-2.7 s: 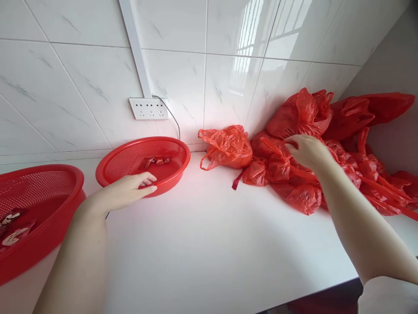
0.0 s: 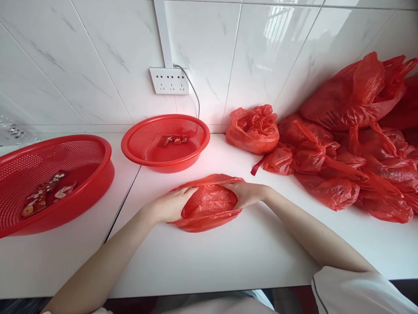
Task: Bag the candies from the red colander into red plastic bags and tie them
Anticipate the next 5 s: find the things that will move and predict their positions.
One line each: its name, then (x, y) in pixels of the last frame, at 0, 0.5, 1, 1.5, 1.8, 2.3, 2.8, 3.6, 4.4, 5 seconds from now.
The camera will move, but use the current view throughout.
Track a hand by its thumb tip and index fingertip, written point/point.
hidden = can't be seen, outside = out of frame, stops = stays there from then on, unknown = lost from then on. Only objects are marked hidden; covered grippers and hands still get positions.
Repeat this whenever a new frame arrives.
small round red colander: (166, 143) (165, 141) (178, 133) (193, 134) (194, 133) (193, 133) (194, 132) (188, 133) (196, 133) (196, 133)
small dark red candy packet: hidden hidden (207, 158) (208, 170) (209, 176) (220, 202) stops
small black and red candy packet: hidden hidden (207, 164) (207, 164) (207, 164) (206, 166) (204, 167) (207, 179) (206, 204) (206, 204)
red and white patterned candy packet: hidden hidden (195, 162) (195, 162) (195, 162) (195, 162) (195, 162) (195, 162) (200, 183) (204, 172)
left hand: (191, 211)/(202, 190) (171, 163)/(182, 166) (186, 182)/(188, 182) (190, 186)/(197, 181) (191, 187)/(198, 182) (192, 187)/(197, 185) (190, 187)/(196, 187) (190, 186)/(199, 183) stops
right hand: (235, 212)/(214, 183) (225, 206)/(212, 196) (221, 169)/(213, 165) (203, 185)/(197, 175) (208, 181)/(200, 180) (211, 176)/(205, 176) (206, 165)/(201, 164) (205, 185)/(205, 184) (200, 193)/(191, 178) (205, 168)/(203, 169)

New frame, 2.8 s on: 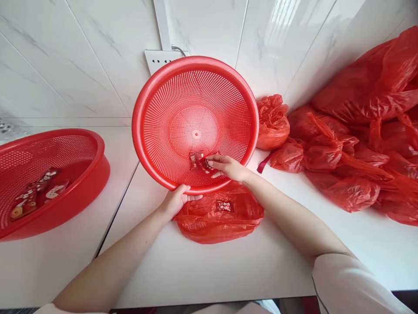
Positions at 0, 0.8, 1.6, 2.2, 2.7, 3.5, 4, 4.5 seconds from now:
small black and red candy packet: (206, 165) (211, 180) (210, 209) stops
red and white patterned candy packet: (196, 160) (196, 160) (202, 183) (207, 171) (210, 170) (223, 204) stops
red and gold candy packet: (214, 157) (214, 157) (214, 157) (214, 157) (214, 157) (218, 161) (209, 170) (212, 189)
right hand: (209, 163)/(203, 162) (209, 186)/(208, 184) (203, 195)/(192, 177) (208, 166)/(206, 167) (209, 160)/(210, 168) (217, 165)/(214, 160) (209, 166)/(204, 172) (212, 182)/(209, 186)

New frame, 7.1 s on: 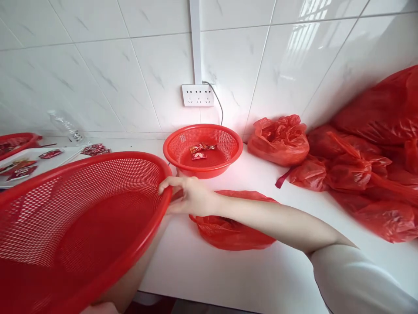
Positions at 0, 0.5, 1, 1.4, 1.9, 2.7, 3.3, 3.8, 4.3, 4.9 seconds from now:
large red colander: (82, 231) (101, 182) (102, 174) stops
red plastic bag: (235, 225) (235, 225) (235, 225) (235, 218) (243, 207) (244, 172) (234, 200) (228, 196) (225, 190) (227, 201)
right hand: (162, 216)/(161, 197) (144, 189)/(144, 176) (210, 208)/(196, 209) (273, 212)/(269, 198) (298, 175)/(297, 162) (341, 108)/(337, 106) (259, 160)/(252, 150) (270, 147)/(273, 138) (254, 182)/(253, 186) (242, 155)/(230, 139)

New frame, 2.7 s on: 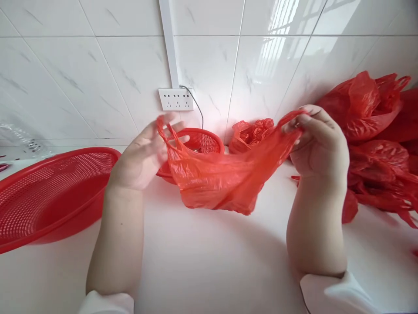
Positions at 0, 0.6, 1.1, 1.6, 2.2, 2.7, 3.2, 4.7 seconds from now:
red plastic bag: (221, 181) (214, 203) (205, 197) (203, 194) (206, 202) (208, 182) (230, 172) (355, 190)
left hand: (168, 143)/(176, 120) (222, 160)/(227, 181) (209, 153)/(221, 171) (215, 167)/(216, 168) (204, 167)/(213, 165) (183, 162)/(202, 152) (163, 162)/(176, 143) (189, 177)/(193, 170)
right hand: (297, 119)/(295, 117) (231, 170)/(223, 161) (240, 157)/(242, 148) (228, 193)/(226, 197) (217, 164)/(205, 149) (236, 153)/(232, 151) (281, 144)/(279, 146) (330, 169)/(327, 166)

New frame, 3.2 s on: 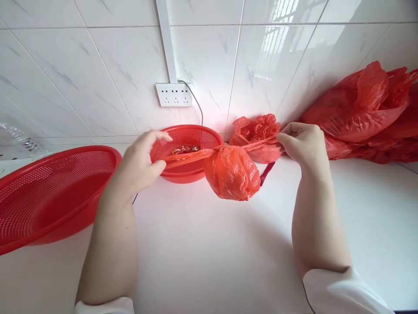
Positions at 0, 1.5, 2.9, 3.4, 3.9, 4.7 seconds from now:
red plastic bag: (232, 173) (365, 190) (365, 190) (365, 190) (365, 190) hidden
red plastic bag: hidden hidden hidden hidden (254, 152) (292, 115)
red bag stuffed with spare bags: (256, 137) (256, 137) hidden hidden (233, 134) (249, 130)
left hand: (160, 160)/(173, 140) (188, 176)/(192, 169) (189, 179)/(192, 177) (185, 177)/(188, 176) (249, 169)/(242, 143) (255, 135)/(257, 118)
right hand: (284, 141)/(281, 143) (333, 166)/(330, 163) unknown

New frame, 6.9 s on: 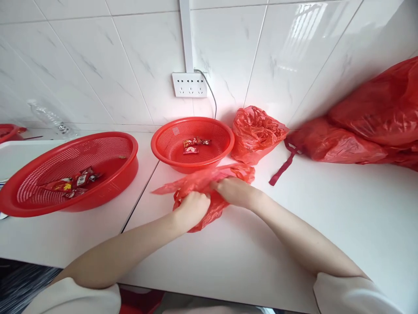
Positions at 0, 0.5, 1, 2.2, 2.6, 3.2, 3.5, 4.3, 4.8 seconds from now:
small round red colander: (193, 145) (193, 145) (193, 145) (202, 141) (198, 140) (201, 139) (211, 138) (194, 130) (191, 131)
red plastic bag: (209, 194) (204, 200) (211, 206) (206, 206) stops
pink and red candy packet: (191, 150) (191, 150) (191, 150) (208, 181) (212, 175) (213, 194) (207, 207) stops
red candy packet with gold ends: (189, 142) (189, 142) (189, 142) (189, 142) (189, 142) (189, 142) (207, 172) (208, 177) (213, 166)
left hand: (206, 208)/(200, 209) (201, 203)/(205, 200) (193, 178)/(198, 181) (190, 184)/(195, 184) (187, 182)/(192, 183) (185, 182)/(191, 182) (187, 185)/(188, 185) (184, 180)/(192, 174) (182, 179)/(191, 174)
right hand: (223, 192)/(217, 197) (224, 199)/(213, 196) (232, 218)/(213, 187) (211, 193)/(207, 186) (216, 176)/(218, 180) (221, 190)/(212, 191) (207, 184)/(202, 169) (202, 180)/(200, 174) (210, 165)/(211, 168)

